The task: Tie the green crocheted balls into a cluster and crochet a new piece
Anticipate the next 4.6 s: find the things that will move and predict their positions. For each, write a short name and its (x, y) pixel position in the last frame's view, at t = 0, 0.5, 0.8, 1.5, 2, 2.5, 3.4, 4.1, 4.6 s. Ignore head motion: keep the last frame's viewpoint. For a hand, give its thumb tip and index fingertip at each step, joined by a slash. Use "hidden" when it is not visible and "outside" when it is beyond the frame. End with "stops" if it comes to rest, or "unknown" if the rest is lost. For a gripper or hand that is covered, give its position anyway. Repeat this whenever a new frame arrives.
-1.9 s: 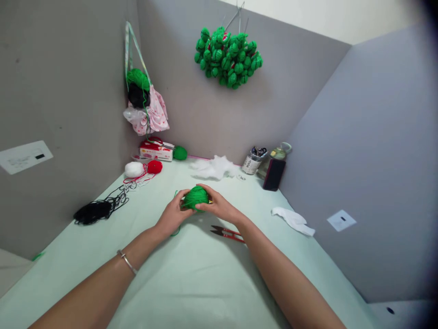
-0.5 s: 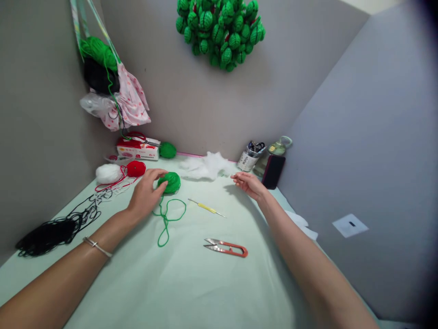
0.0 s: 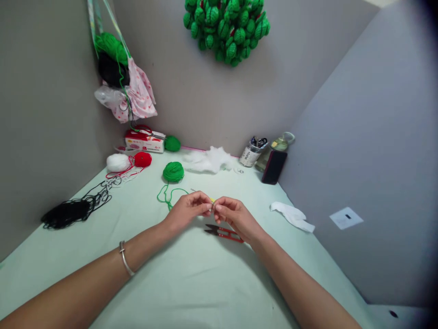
small metal key ring: (212, 208) (213, 229) (211, 236) (212, 234) (211, 233) (210, 234) (208, 235) (208, 237) (209, 234)
left hand: (214, 205)/(211, 207) (212, 215)/(209, 217) (211, 218)/(208, 221) (209, 224)/(209, 225) (208, 225)/(210, 220) (206, 226)/(213, 217) (210, 228)/(214, 220) (211, 222)/(207, 215) (212, 229)/(212, 216)
right hand: (216, 206)/(215, 209) (214, 216)/(213, 216) (214, 222)/(212, 222) (210, 222)/(209, 220) (210, 223)/(206, 220) (211, 224)/(205, 221) (210, 227)/(205, 226) (211, 224)/(203, 217) (212, 221)/(206, 220)

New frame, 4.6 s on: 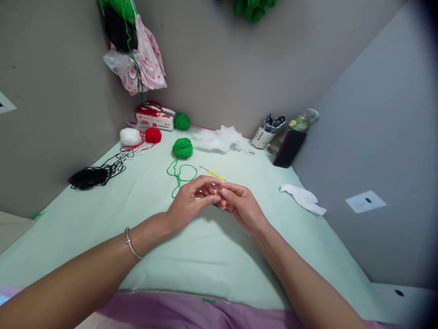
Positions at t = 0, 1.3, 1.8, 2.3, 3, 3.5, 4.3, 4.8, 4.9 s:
small metal key ring: (218, 193) (219, 196) (215, 194) (219, 194) (216, 191) (212, 183) (213, 188) (214, 193) (215, 194)
red-handled thread snips: (216, 204) (216, 204) (216, 204) (216, 204) (231, 195) (230, 190) (223, 195) (223, 202) (224, 203)
left hand: (220, 197)/(220, 186) (221, 198)/(220, 194) (223, 196)/(210, 194) (221, 191)/(217, 193) (218, 190)/(212, 189) (211, 181)/(206, 178) (214, 185)/(213, 185) (217, 190)/(215, 192) (218, 192)/(215, 194)
right hand: (220, 190)/(214, 190) (218, 193)/(213, 195) (219, 194)/(216, 193) (222, 190)/(221, 192) (237, 203)/(229, 199) (233, 192)/(224, 193) (224, 195)/(219, 204) (224, 198)/(218, 210) (225, 200)/(218, 212)

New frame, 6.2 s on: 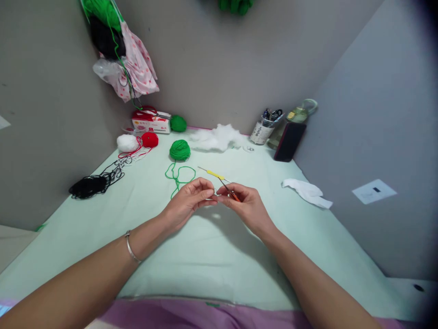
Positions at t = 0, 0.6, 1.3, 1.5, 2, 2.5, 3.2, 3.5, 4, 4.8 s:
small metal key ring: (216, 194) (210, 185) (218, 194) (216, 197) (211, 186) (209, 183) (209, 185) stops
red-handled thread snips: (231, 191) (223, 194) (230, 187) (227, 189) (224, 189) (221, 192) (221, 193) (222, 195) (226, 203) (226, 204)
left hand: (214, 190)/(211, 191) (211, 184)/(209, 185) (219, 197)/(214, 195) (218, 200)/(215, 200) (213, 187)/(209, 189) (210, 186)/(207, 187) (208, 189)/(208, 191) (207, 189)/(207, 193) (204, 190)/(207, 194) (205, 191)/(207, 196)
right hand: (216, 198)/(219, 197) (226, 187)/(216, 199) (218, 194)/(222, 200) (217, 194)/(221, 201) (227, 185)/(216, 197) (223, 188)/(218, 205) (221, 190)/(218, 206) (221, 190)/(217, 206) (221, 193)/(217, 209) (220, 195)/(217, 211)

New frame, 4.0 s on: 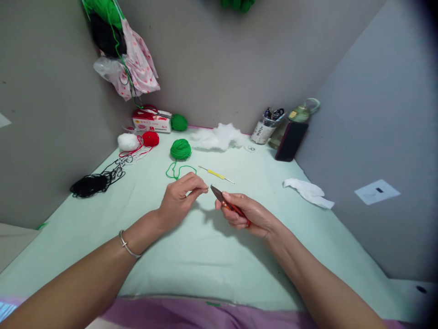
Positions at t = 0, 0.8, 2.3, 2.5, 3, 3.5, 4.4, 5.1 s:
small metal key ring: (209, 187) (209, 188) (218, 193) (217, 194) (218, 193) (217, 196) (211, 184) (211, 186)
red-handled thread snips: (227, 203) (227, 204) (237, 189) (235, 190) (234, 189) (232, 189) (226, 192) (221, 195)
left hand: (205, 189)/(208, 194) (206, 190)/(208, 196) (217, 192)/(214, 191) (217, 192)/(212, 193) (221, 200)/(215, 196) (220, 199)/(215, 196) (210, 185)/(209, 186) (212, 187)/(209, 188)
right hand: (223, 193)/(218, 209) (221, 194)/(218, 210) (220, 193)/(221, 193) (219, 195)/(220, 195) (220, 194)/(222, 196) (219, 195)/(220, 196) (223, 189)/(217, 196) (220, 193)/(217, 205)

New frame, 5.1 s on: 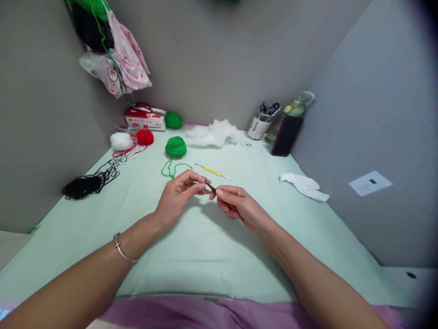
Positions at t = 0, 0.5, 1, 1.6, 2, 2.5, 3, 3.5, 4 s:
small metal key ring: (206, 183) (207, 186) (206, 187) (206, 189) (205, 189) (208, 193) (211, 197) (212, 194) (206, 181)
red-handled thread snips: (216, 192) (216, 193) (215, 194) (222, 203) (222, 205) (227, 187) (222, 189) (225, 190) (218, 186)
left hand: (206, 184)/(204, 186) (206, 188)/(204, 189) (207, 190)/(204, 189) (205, 191)/(201, 195) (204, 193)/(203, 196) (211, 195)/(200, 191) (215, 201)/(205, 198) (213, 192)/(209, 195) (205, 182)/(200, 179)

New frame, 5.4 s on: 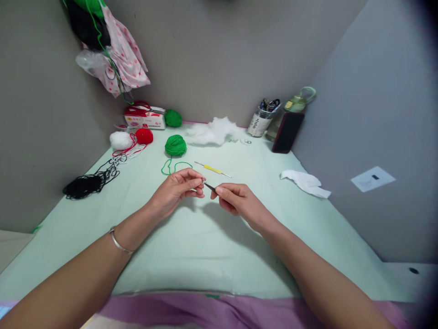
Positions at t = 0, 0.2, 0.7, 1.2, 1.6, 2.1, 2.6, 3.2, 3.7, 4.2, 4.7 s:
small metal key ring: (204, 182) (204, 185) (204, 188) (204, 187) (204, 188) (204, 189) (204, 192) (203, 184) (206, 184) (213, 191) (212, 193)
red-handled thread snips: (216, 190) (221, 199) (219, 199) (215, 193) (214, 195) (220, 202) (222, 205) (222, 194) (226, 186) (228, 190) (228, 190)
left hand: (204, 180)/(203, 181) (205, 184)/(203, 184) (206, 186)/(205, 187) (205, 183)/(205, 184) (206, 186)/(205, 186) (206, 188)/(205, 188) (208, 190)/(205, 192) (204, 181)/(200, 181) (206, 183)/(205, 183) (213, 191)/(210, 189) (212, 190)/(210, 193)
right hand: (216, 187)/(214, 203) (216, 189)/(213, 205) (216, 189)/(210, 207) (214, 190)/(208, 204) (215, 190)/(210, 205) (215, 191)/(210, 207) (215, 195)/(209, 211) (219, 184)/(208, 198) (213, 192)/(213, 191) (214, 191)/(217, 194) (213, 193)/(216, 195)

